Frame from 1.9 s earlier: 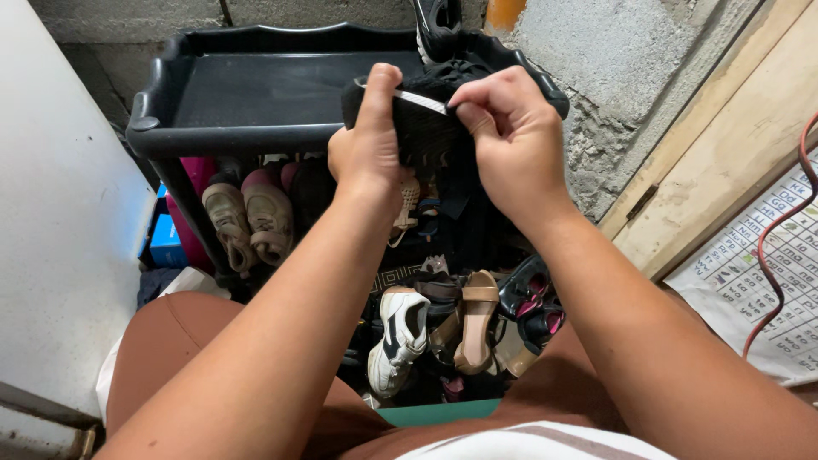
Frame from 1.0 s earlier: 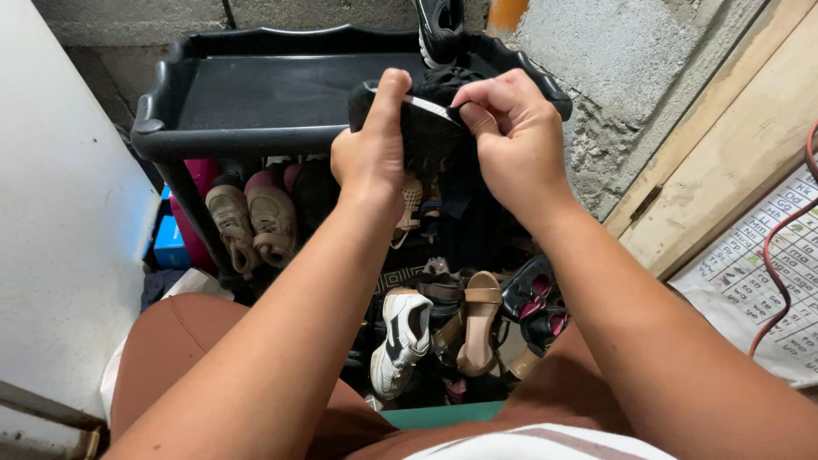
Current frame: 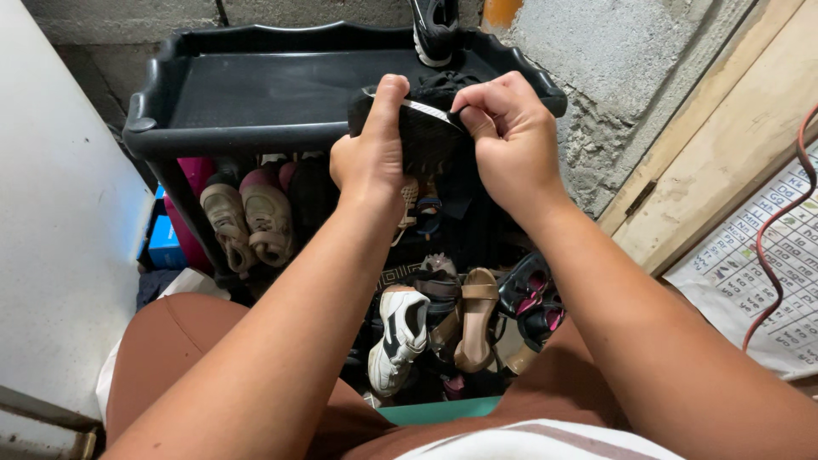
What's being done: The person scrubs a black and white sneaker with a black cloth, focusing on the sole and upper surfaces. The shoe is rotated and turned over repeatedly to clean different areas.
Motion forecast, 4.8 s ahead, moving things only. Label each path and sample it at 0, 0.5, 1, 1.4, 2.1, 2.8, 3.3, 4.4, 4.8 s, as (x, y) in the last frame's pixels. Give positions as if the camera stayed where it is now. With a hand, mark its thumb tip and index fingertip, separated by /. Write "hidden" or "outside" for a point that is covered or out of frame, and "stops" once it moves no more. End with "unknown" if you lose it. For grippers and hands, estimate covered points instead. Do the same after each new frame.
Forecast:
black sneaker with white sole: (431, 120) (428, 121) (424, 117) (427, 115) (425, 118) (424, 116) (420, 118) (417, 118) (415, 108)
black cloth: (468, 176) (467, 173) (462, 176) (462, 176) (460, 182) (451, 172) (446, 170) (437, 171) (445, 183)
left hand: (400, 81)/(405, 119) (405, 77)/(400, 116) (401, 72)/(401, 106) (405, 74)/(398, 110) (409, 76)/(404, 113) (406, 68)/(400, 106) (408, 73)/(403, 111) (402, 79)/(390, 115) (387, 65)/(385, 100)
right hand: (463, 108)/(454, 111) (460, 99)/(454, 101) (453, 109)/(446, 111) (460, 104)/(452, 107) (459, 111)/(450, 109) (454, 105)/(446, 103) (440, 113)/(435, 105) (434, 122)/(430, 106) (459, 127)/(458, 114)

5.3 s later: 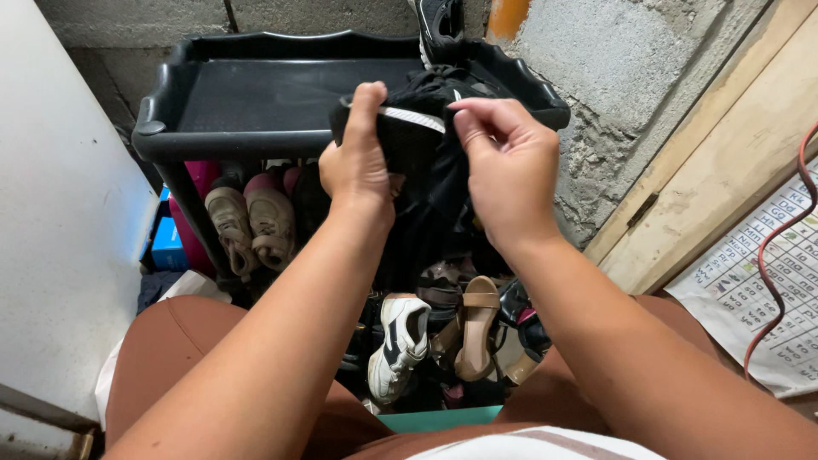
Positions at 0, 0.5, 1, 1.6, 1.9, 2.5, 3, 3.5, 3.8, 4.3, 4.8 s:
black sneaker with white sole: (417, 125) (437, 129) (436, 125) (454, 107) (442, 116) (424, 122) (427, 123) (423, 121) (420, 125) (429, 129) (427, 131)
black cloth: (437, 192) (563, 121) (451, 153) (474, 152) (469, 164) (462, 202) (444, 203) (483, 189) (444, 207) (499, 188) (495, 183)
left hand: (377, 86)/(388, 113) (350, 96)/(377, 122) (350, 95)/(396, 111) (403, 83)/(412, 94) (387, 87)/(400, 99) (372, 88)/(363, 125) (374, 91)/(360, 140) (379, 90)/(360, 135) (375, 94)/(353, 145) (391, 92)/(369, 119) (392, 93)/(368, 125)
right hand: (459, 117)/(453, 108) (630, 28)/(624, 26) (422, 168)/(446, 107) (452, 147)/(464, 110) (466, 151)/(465, 119) (481, 136)/(479, 107) (461, 167)/(444, 130) (515, 141)/(501, 103) (467, 173)/(447, 136) (522, 139)/(506, 115) (512, 148)/(491, 121)

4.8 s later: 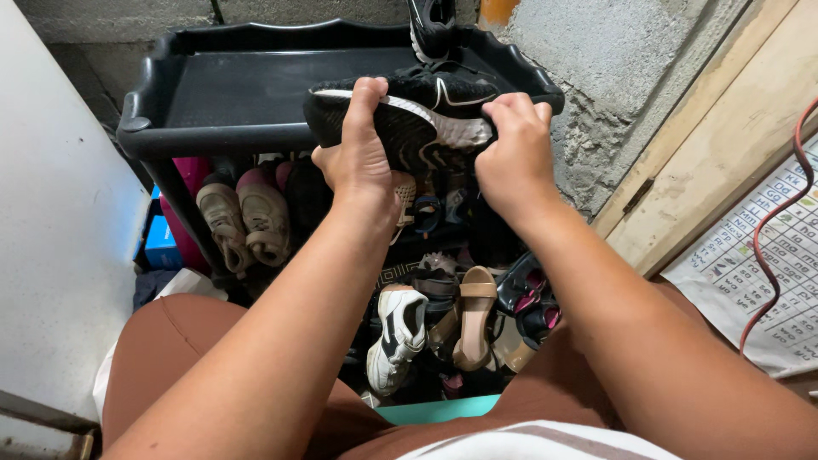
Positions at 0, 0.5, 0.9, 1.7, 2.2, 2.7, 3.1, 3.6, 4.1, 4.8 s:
black cloth: (488, 172) (495, 183) (485, 181) (500, 192) (493, 194) (474, 184) (498, 190) (494, 210) (497, 189) (486, 208)
left hand: (378, 81)/(357, 115) (376, 78)/(376, 98) (385, 76)/(380, 94) (387, 80)/(357, 118) (381, 74)/(357, 117) (376, 73)/(358, 118) (387, 78)/(348, 122) (397, 80)/(351, 124) (382, 83)/(352, 134) (426, 105)/(311, 123)
right hand: (504, 136)/(482, 108) (510, 135)/(483, 108) (518, 130)/(491, 106) (520, 130)/(495, 115) (515, 129)/(492, 111) (476, 132)/(477, 113) (503, 127)/(499, 120) (490, 130)/(487, 126) (532, 121)/(530, 114) (515, 139)/(498, 126)

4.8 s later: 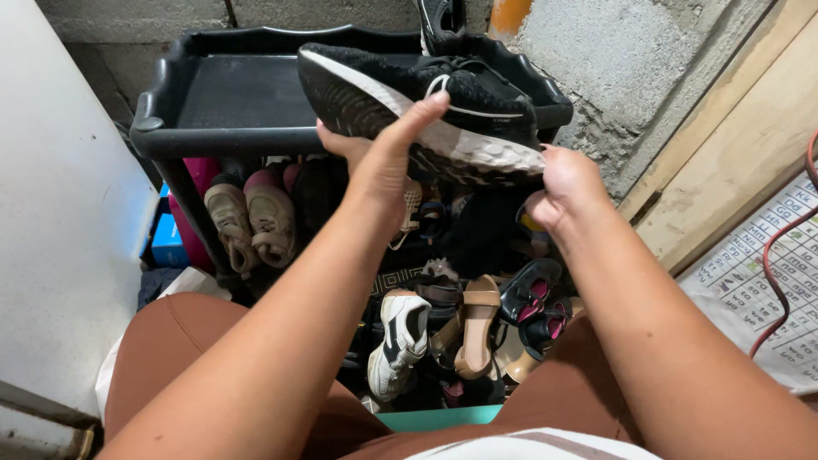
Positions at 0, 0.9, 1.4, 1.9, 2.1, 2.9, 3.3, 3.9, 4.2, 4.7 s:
black sneaker with white sole: (422, 112) (412, 134) (395, 128) (379, 129) (372, 127) (332, 104) (350, 116) (357, 118) (353, 119) (364, 128)
black cloth: (492, 215) (533, 206) (513, 203) (464, 130) (449, 150) (531, 129) (455, 143) (464, 147) (458, 144) (458, 133)
left hand: (437, 112)/(321, 126) (409, 122)/(318, 125) (420, 109)/(311, 108) (401, 101)/(288, 138) (403, 105)/(273, 142) (365, 81)/(232, 129) (393, 96)/(255, 131) (385, 95)/(259, 140) (381, 90)/(259, 137) (383, 95)/(282, 157)
right hand: (523, 147)/(506, 134) (464, 154)/(484, 140) (458, 155)/(478, 142) (437, 141)/(434, 109) (431, 155)/(430, 137) (510, 115)/(515, 109) (438, 142)/(435, 128) (444, 145)/(440, 134) (433, 138)/(438, 136) (439, 129)/(439, 124)

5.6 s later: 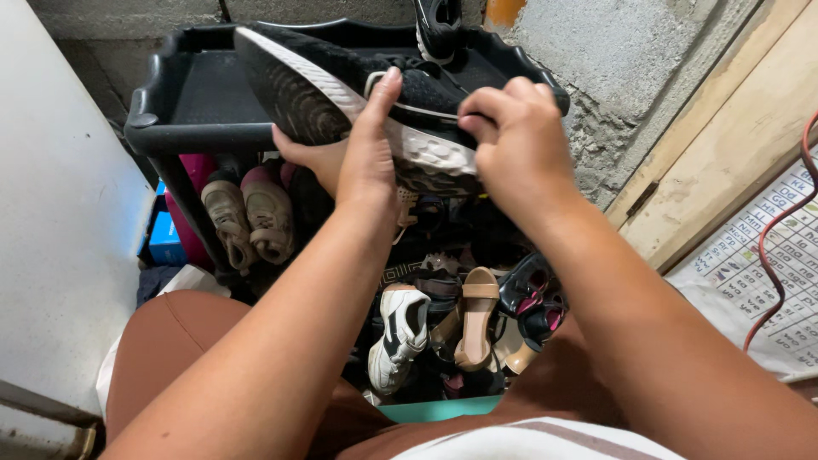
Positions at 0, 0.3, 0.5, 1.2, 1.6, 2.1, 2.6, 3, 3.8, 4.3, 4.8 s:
black cloth: (481, 128) (467, 126) (462, 132) (469, 129) (469, 136) (470, 137) (474, 144) (471, 146) (469, 143) (483, 142) (482, 145)
left hand: (390, 84)/(274, 133) (382, 78)/(268, 132) (389, 81)/(267, 123) (399, 83)/(273, 126) (401, 86)/(277, 130) (406, 90)/(277, 134) (401, 91)/(269, 126) stops
right hand: (468, 119)/(466, 116) (451, 121)/(452, 116) (441, 129)/(442, 123) (447, 125)/(450, 116) (436, 129)/(444, 118) (440, 130)/(446, 123) (447, 140)/(451, 132) (444, 142)/(448, 135) (442, 138)/(444, 129) (453, 136)/(457, 129) (452, 140)/(456, 131)

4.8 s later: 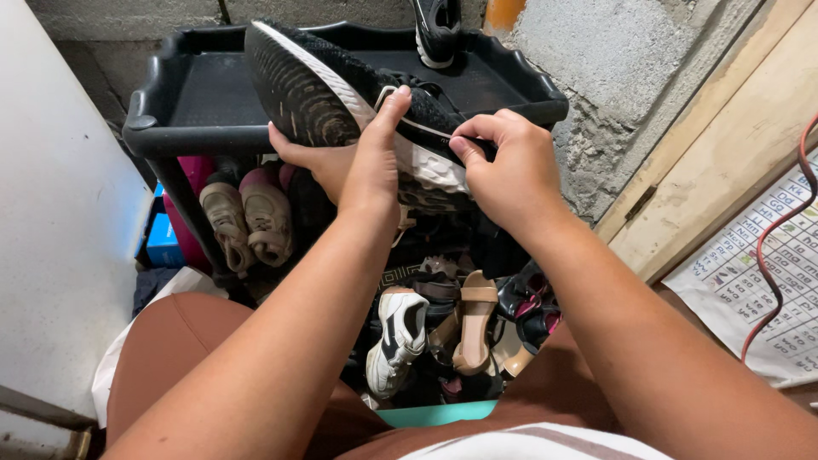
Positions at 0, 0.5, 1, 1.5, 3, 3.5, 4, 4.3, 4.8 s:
black sneaker with white sole: (366, 115) (360, 115) (362, 118) (356, 112) (351, 99) (350, 101) (350, 101) (355, 105) (360, 110)
black cloth: (482, 148) (483, 144) (481, 148) (487, 145) (467, 136) (467, 141) (468, 140) stops
left hand: (400, 96)/(272, 131) (394, 91)/(262, 127) (398, 94)/(265, 130) (387, 88)/(255, 124) (390, 83)/(285, 126) (390, 84)/(287, 128) (390, 85)/(288, 128) (393, 84)/(290, 129) (397, 87)/(302, 126)
right hand: (452, 142)/(457, 134) (456, 140)/(458, 134) (452, 144)/(455, 136) (458, 141)/(460, 134) (440, 136)/(443, 127) (437, 138)/(441, 130) (440, 137)/(442, 127) stops

